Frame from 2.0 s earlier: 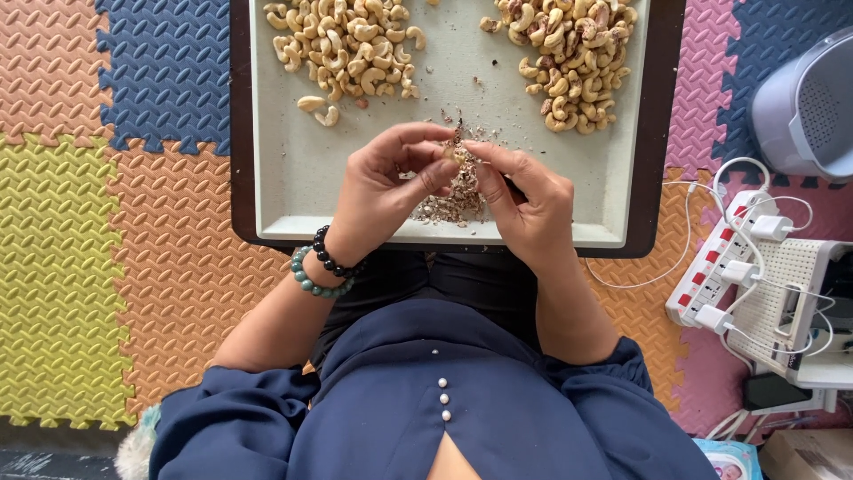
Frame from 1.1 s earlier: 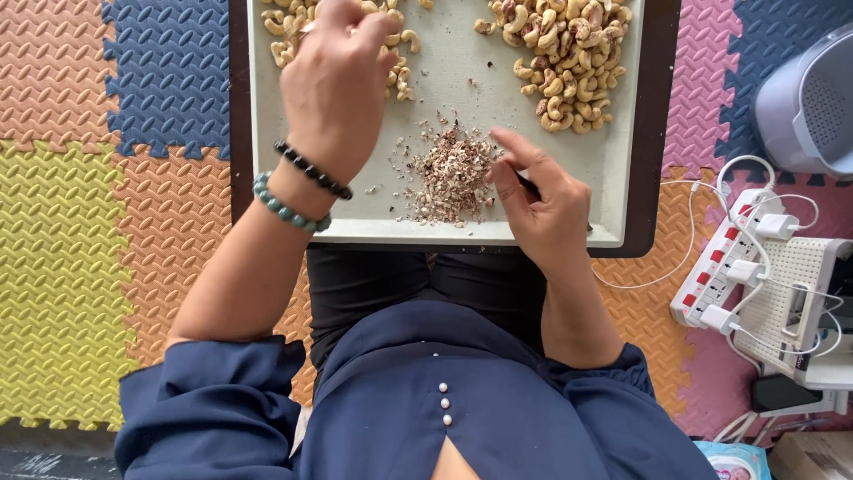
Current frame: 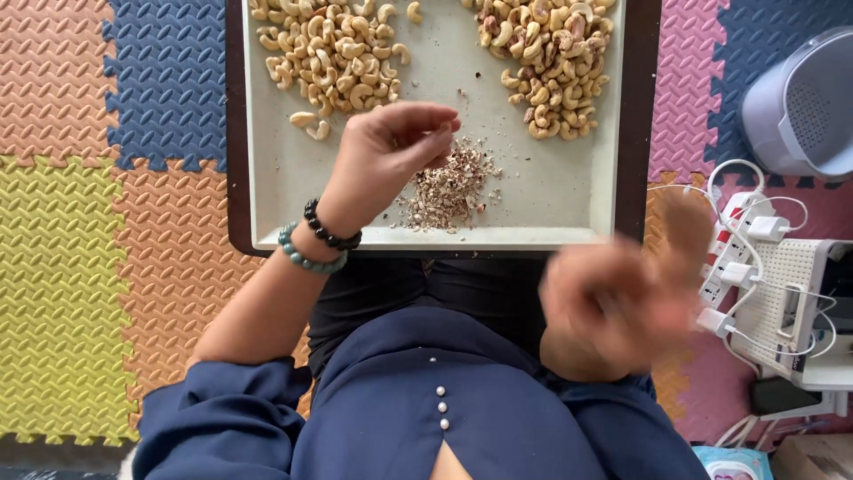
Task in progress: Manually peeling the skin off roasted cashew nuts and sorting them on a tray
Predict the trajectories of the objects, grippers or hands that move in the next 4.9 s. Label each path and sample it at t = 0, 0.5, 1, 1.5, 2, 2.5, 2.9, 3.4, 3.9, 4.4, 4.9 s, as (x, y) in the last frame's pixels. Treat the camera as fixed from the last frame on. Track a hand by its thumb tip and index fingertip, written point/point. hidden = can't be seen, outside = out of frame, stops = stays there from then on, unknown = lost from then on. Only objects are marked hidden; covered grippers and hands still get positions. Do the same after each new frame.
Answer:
small dark-handled peeling knife: (525, 305) (494, 189) (505, 192) (497, 193) (500, 192) (499, 192) (496, 192) (497, 191) (486, 189) (495, 191) (485, 189)
cashew nut with skin: (449, 108) (434, 154) (440, 159) (436, 163) (443, 166) (434, 163) (430, 163) (433, 159) (430, 163) (432, 171) (434, 158)
left hand: (447, 140)/(455, 117) (439, 169)/(433, 136) (445, 173)/(440, 145) (442, 178)/(437, 147) (443, 178)/(438, 148) (437, 175)/(427, 132) (435, 175)/(426, 136) (425, 166)/(426, 144) (422, 161)/(424, 146) (425, 161)/(427, 153) (433, 164)/(422, 149)
right hand: (577, 301)/(686, 207) (455, 169)/(453, 146) (456, 168)/(445, 153) (453, 174)/(444, 155) (454, 168)/(444, 154) (450, 174)/(441, 156) (448, 173)/(436, 156) (452, 167)/(441, 157) (446, 179)/(440, 156) (452, 171)/(440, 160) (452, 170)/(442, 154)

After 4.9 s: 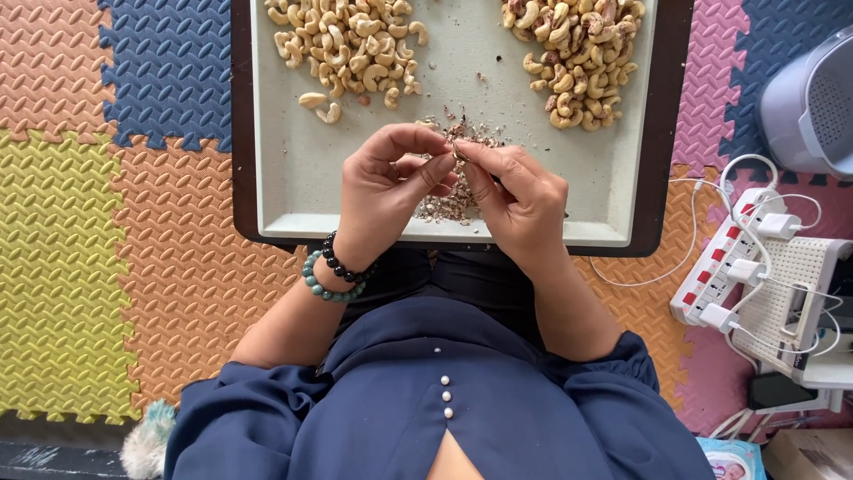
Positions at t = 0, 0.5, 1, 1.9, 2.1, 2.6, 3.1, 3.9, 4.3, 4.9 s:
small dark-handled peeling knife: (504, 184) (509, 185) (515, 189) (511, 189) (511, 189) (512, 190) (504, 193) (534, 175) (519, 173) (566, 174)
cashew nut with skin: (453, 151) (458, 159) (456, 161) (449, 160) (446, 157) (450, 165) (447, 171) hidden hidden hidden
broken cashew piece: hidden (426, 126) (426, 126) (426, 126) (426, 126) (426, 126) (426, 126) (440, 135) (446, 140) hidden
left hand: (450, 157)/(439, 141) (456, 169)/(435, 147) (453, 173)/(449, 152) (445, 166)/(449, 144) (443, 163)/(446, 143) (446, 172)/(452, 152) (440, 165)/(447, 165) (420, 128)/(414, 125) (443, 149)/(437, 120) (508, 57)/(517, 59)
right hand: (470, 163)/(461, 146) (463, 162)/(460, 153) (469, 170)/(462, 156) (463, 177)/(459, 159) (464, 176)/(462, 157) (461, 171)/(456, 157) (459, 178)/(453, 162) (498, 156)/(501, 137) (485, 161)/(485, 139) (540, 158)/(546, 139)

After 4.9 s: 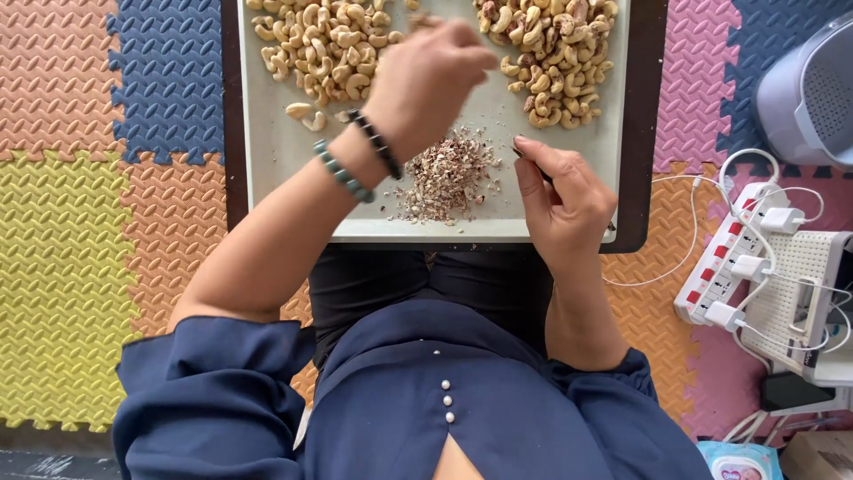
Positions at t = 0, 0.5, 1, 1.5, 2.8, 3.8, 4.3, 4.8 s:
small dark-handled peeling knife: (544, 175) (569, 182) (495, 196) (488, 199) (500, 195) (491, 201) (497, 194) (501, 190)
cashew nut with skin: hidden (492, 114) (445, 170) (442, 180) (441, 168) (436, 177) (437, 174) (435, 166)
left hand: (486, 63)/(495, 65) (500, 125)/(500, 112) (447, 184)/(447, 147) (441, 196)/(435, 154) (434, 181)/(431, 160) (422, 176)/(425, 161) (425, 172)/(431, 158) (423, 166)/(432, 147)
right hand: (518, 160)/(523, 141) (540, 157)/(546, 128) (461, 187)/(459, 162) (452, 189)/(447, 167) (460, 174)/(449, 154) (446, 191)/(443, 167) (450, 179)/(437, 162) (454, 174)/(443, 161)

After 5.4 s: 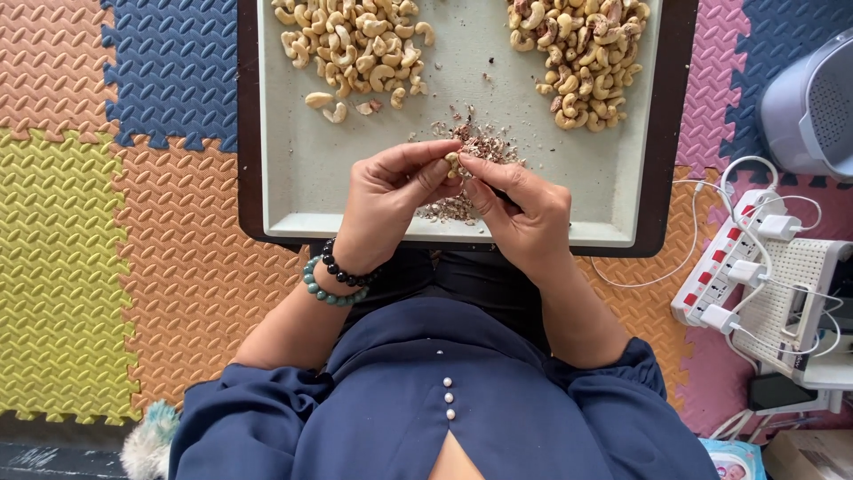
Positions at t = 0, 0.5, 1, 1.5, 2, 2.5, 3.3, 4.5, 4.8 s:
left hand: (442, 163)/(447, 146) (447, 162)/(453, 145) (447, 162)/(455, 148) (449, 162)/(455, 148) (447, 163)/(455, 147) (450, 162)/(460, 145) (449, 165)/(455, 168) (437, 156)/(437, 130) (444, 171)/(444, 141)
right hand: (466, 182)/(463, 161) (474, 175)/(468, 161) (477, 173)/(470, 159) (476, 169)/(467, 157) (474, 173)/(465, 160) (476, 166)/(468, 155) (476, 169)/(470, 157) stops

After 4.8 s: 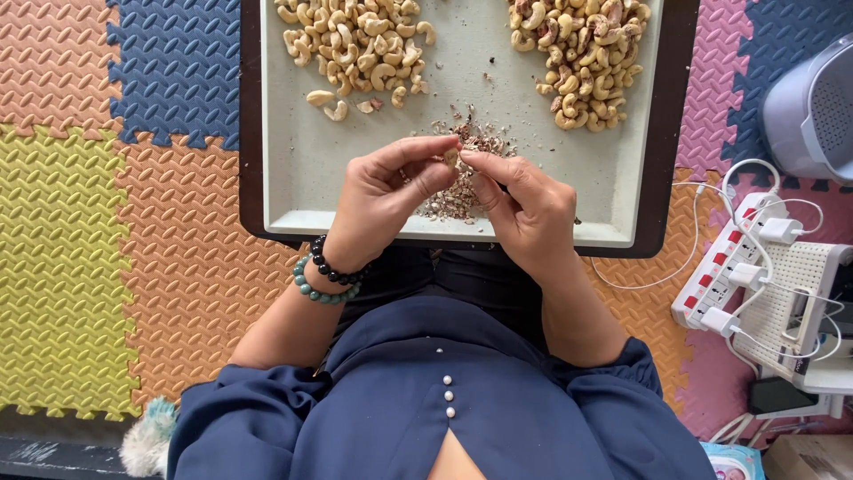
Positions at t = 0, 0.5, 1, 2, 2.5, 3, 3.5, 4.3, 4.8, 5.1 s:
small dark-handled peeling knife: (509, 191) (507, 194) (523, 196) (521, 195) (519, 195) (538, 192) (579, 185) (568, 183) (578, 181) (581, 175)
left hand: (447, 171)/(448, 141) (455, 181)/(449, 151) (455, 185)/(448, 158) (449, 166)/(445, 153) (440, 150)/(446, 156) (403, 91)/(404, 73) (542, 79)/(546, 74) (453, 128)/(463, 112) (507, 32)/(514, 26) (502, 97)/(521, 66)
right hand: (477, 175)/(465, 156) (466, 176)/(462, 155) (469, 172)/(457, 160) (471, 173)/(456, 154) (480, 168)/(468, 150) (504, 165)/(502, 142) (553, 160)/(555, 139) (534, 158)/(534, 137) (547, 159)/(548, 139) (544, 150)/(557, 122)

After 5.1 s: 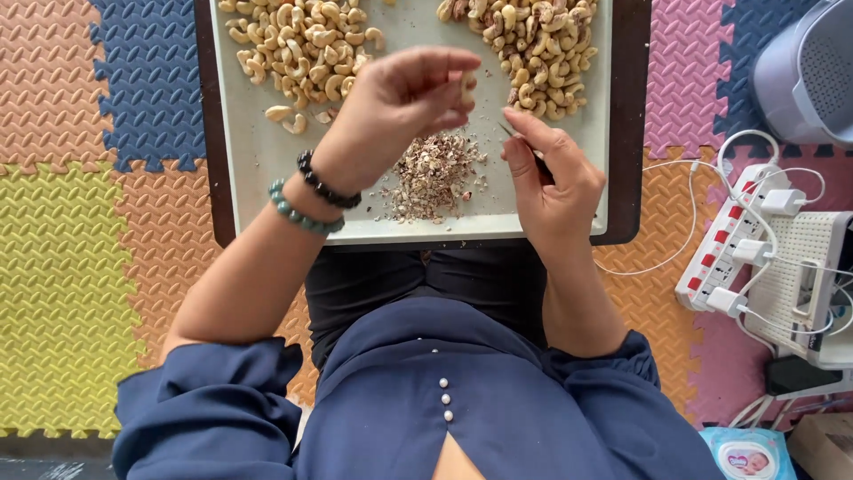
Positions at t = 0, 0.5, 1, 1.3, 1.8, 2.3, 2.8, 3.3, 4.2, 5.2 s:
small dark-handled peeling knife: (541, 165) (488, 185) (492, 187) (496, 186) (486, 189) (484, 183) (484, 182) (483, 186) (484, 189) (485, 196)
cashew nut with skin: (467, 89) (439, 153) (433, 163) (428, 156) (430, 162) (432, 159) (432, 165) (426, 161) (426, 166) (420, 172)
left hand: (457, 94)/(473, 62) (433, 167)/(436, 131) (428, 172)/(431, 142) (428, 167)/(424, 138) (434, 175)/(428, 143) (434, 173)/(425, 140) (435, 174)/(429, 146) (432, 174)/(425, 142) (430, 178)/(424, 148) (427, 183)/(420, 147)
right hand: (504, 143)/(511, 114) (444, 168)/(443, 142) (444, 163)/(430, 145) (447, 162)/(431, 145) (442, 171)/(431, 155) (447, 166)/(441, 150) (441, 165)/(435, 152) (444, 169)/(436, 154) (438, 171)/(428, 160) (437, 178)/(428, 165)

